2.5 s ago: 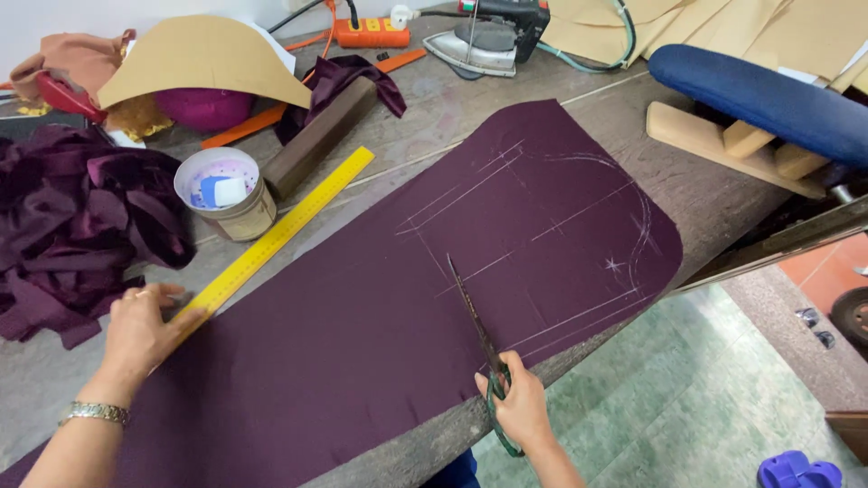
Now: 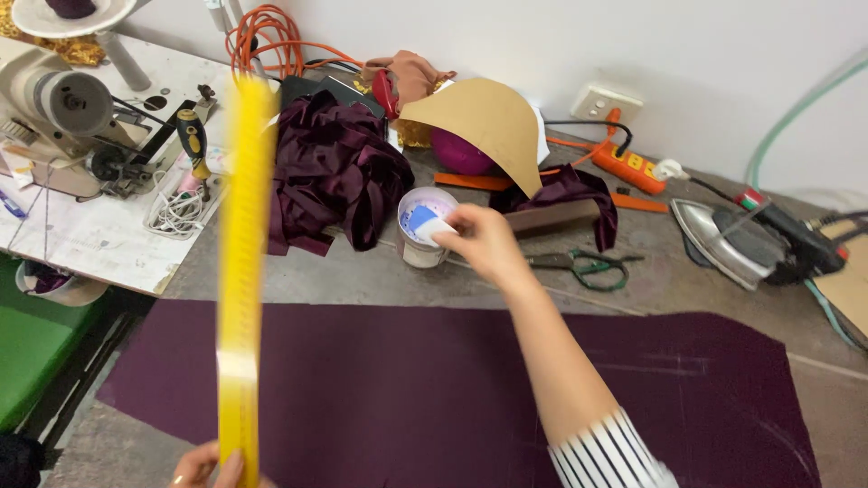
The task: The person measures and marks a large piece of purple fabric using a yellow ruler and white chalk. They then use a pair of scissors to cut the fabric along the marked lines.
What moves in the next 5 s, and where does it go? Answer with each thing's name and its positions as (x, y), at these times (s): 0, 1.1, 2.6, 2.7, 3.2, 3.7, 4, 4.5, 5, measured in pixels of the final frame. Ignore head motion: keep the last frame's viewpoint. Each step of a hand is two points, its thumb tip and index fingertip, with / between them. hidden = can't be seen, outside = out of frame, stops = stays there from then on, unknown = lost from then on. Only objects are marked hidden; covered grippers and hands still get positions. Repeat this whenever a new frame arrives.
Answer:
yellow ruler: hidden (446, 452) outside outside (583, 474) (578, 465) stops
white tailor's chalk: (435, 232) outside outside outside outside outside stops
right hand: (436, 241)/(445, 237) outside outside outside outside outside stops

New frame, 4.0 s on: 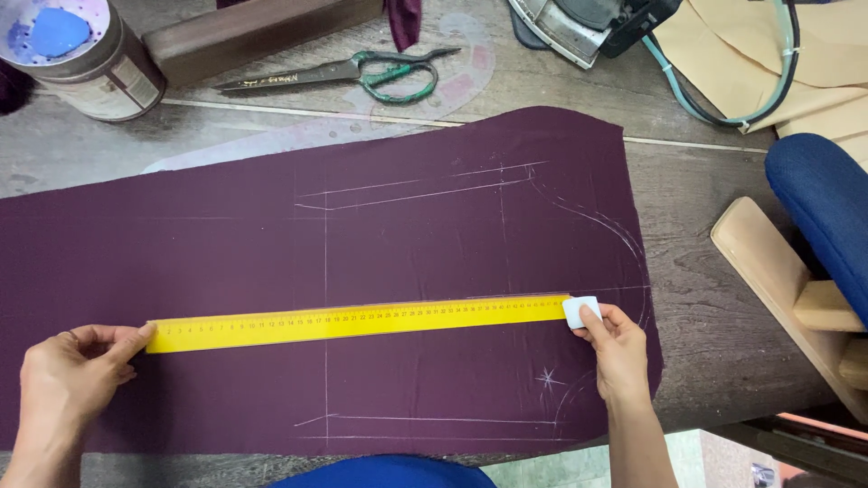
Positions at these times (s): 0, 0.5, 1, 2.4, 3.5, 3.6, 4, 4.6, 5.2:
yellow ruler: (362, 321) (362, 321) (374, 320) (372, 320) (369, 323) (371, 322) (379, 321) (380, 319) (360, 323)
white tailor's chalk: (582, 312) (587, 312) (586, 312) (587, 313) (451, 269) (365, 280) (206, 301) (169, 308) (532, 290)
left hand: (150, 324)/(142, 340) (150, 324)/(144, 338) (148, 328)/(143, 342) (149, 327)/(143, 341) (261, 381)/(242, 342) (265, 386)/(246, 340) (299, 396)/(280, 327) (310, 397)/(295, 328) (234, 365)/(210, 337)
right hand: (584, 309)/(583, 306) (589, 309)/(588, 307) (589, 311)/(589, 308) (589, 311)/(591, 309) (449, 277)/(450, 267) (366, 285)/(368, 279) (200, 300)/(209, 304) (188, 305)/(204, 310) (530, 292)/(532, 294)

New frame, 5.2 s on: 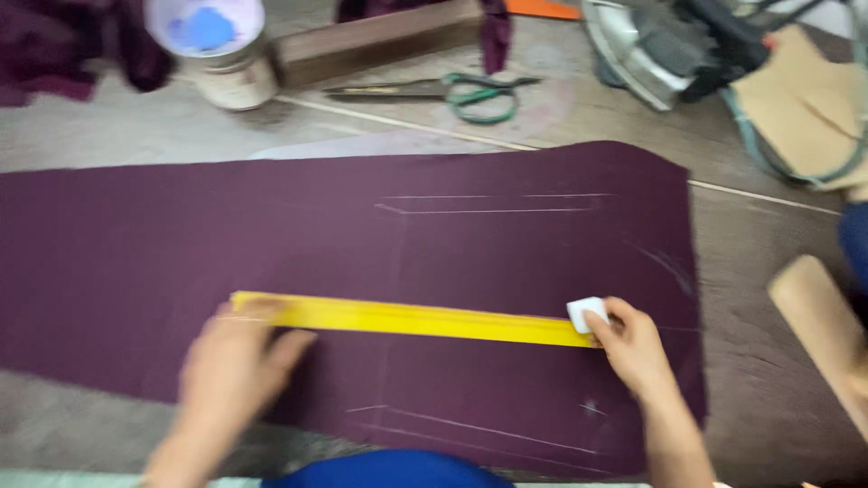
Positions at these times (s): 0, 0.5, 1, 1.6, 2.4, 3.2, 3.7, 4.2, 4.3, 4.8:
yellow ruler: (420, 321) (403, 321) (505, 326) (496, 334) (504, 331) (530, 331) (530, 330) (537, 331) stops
white tailor's chalk: (587, 314) (645, 347) (726, 355) (728, 361) (730, 361) (724, 360) (734, 358) (577, 317) (543, 322) (501, 344)
left hand: (304, 342)/(286, 312) (214, 303)/(207, 306) (339, 305)/(328, 318) (317, 307)/(307, 315) (324, 305)/(313, 312) (346, 312)/(341, 318) stops
right hand: (585, 317)/(586, 319) (648, 345)/(638, 338) (727, 351)/(719, 345) (728, 357)/(716, 352) (730, 357)/(720, 351) (723, 357)/(716, 352) (730, 353)/(727, 357) (575, 314)/(575, 315) (542, 323)/(542, 322) (499, 348)/(500, 352)

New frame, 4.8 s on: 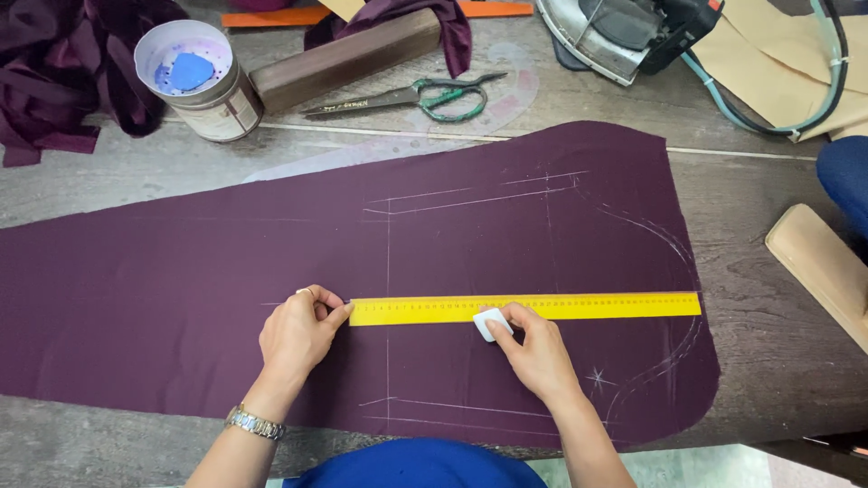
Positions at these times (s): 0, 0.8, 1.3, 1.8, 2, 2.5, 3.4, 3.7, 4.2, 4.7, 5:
white tailor's chalk: (492, 323) (494, 322) (495, 323) (493, 323) (493, 323) (491, 324) (493, 324) (493, 323) (493, 323) (510, 318) (537, 311)
left hand: (347, 313)/(341, 314) (346, 315)/(340, 316) (346, 316)/(340, 318) (345, 318)/(340, 320) (345, 319)/(338, 320) (343, 320)/(337, 321) (343, 323)/(336, 320) (342, 324)/(336, 320) (348, 324)/(344, 312) (408, 337)/(411, 307) (409, 337)/(414, 305)
right hand: (491, 326)/(493, 330) (493, 323)/(494, 331) (493, 322)/(493, 332) (492, 323)/(492, 331) (492, 322)/(492, 332) (491, 323)/(489, 333) (489, 322)/(490, 331) (489, 323)/(490, 331) (489, 322)/(491, 333) (509, 315)/(507, 319) (537, 308)/(533, 313)

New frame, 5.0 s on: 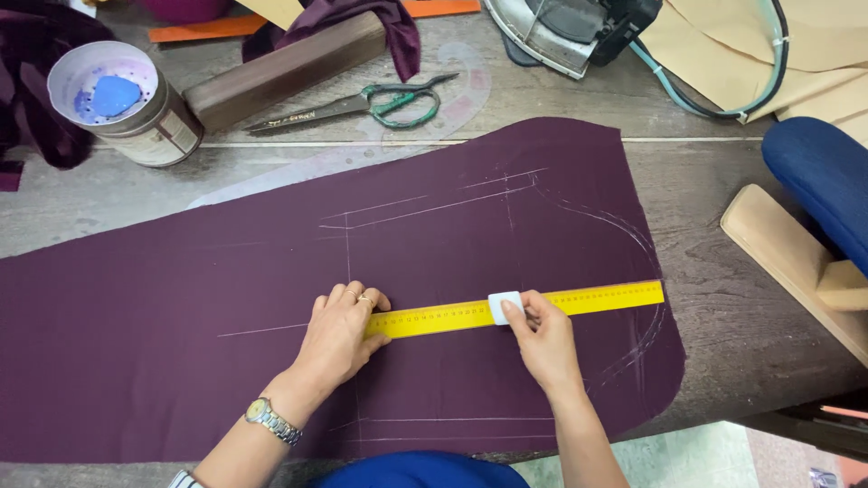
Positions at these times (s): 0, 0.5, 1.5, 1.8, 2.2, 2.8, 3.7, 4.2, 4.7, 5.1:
yellow ruler: (488, 312) (480, 336) (321, 265) (217, 207) (206, 356) (246, 407) (299, 425) (312, 397) (319, 385) (322, 383)
white tailor's chalk: (506, 308) (532, 295) (429, 289) (398, 296) (442, 321) (428, 275) (398, 202) (348, 157) (329, 154) (321, 156)
left hand: (381, 345)/(384, 313) (344, 330)/(319, 338) (346, 327)/(328, 294) (309, 316)/(296, 280) (211, 409)/(189, 372) (269, 447)/(228, 417) (320, 475)/(283, 449) (334, 457)/(293, 434) (336, 456)/(298, 431) (338, 451)/(302, 427)
right hand: (506, 305)/(503, 310) (532, 295)/(533, 299) (429, 284)/(425, 288) (396, 291)/(390, 298) (444, 319)/(444, 325) (432, 279)/(433, 279) (398, 201)/(406, 204) (347, 155)/(353, 159) (327, 152)/(330, 154) (318, 154)/(326, 158)

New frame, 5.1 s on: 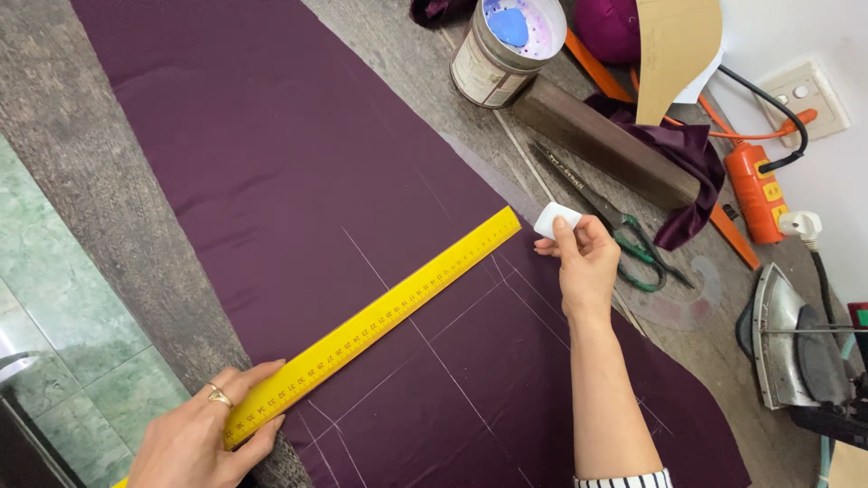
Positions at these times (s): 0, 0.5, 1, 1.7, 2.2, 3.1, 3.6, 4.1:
white tailor's chalk: (557, 221) (621, 245) (605, 262) (596, 234) (566, 232) (540, 233) stops
clear plastic French curve: (556, 258) (556, 258) (580, 255) (574, 218) stops
right hand: (558, 219)/(557, 226) (622, 243)/(620, 252) (608, 258)/(608, 273) (600, 231)/(597, 242) (568, 231)/(573, 238) (542, 231)/(544, 238) stops

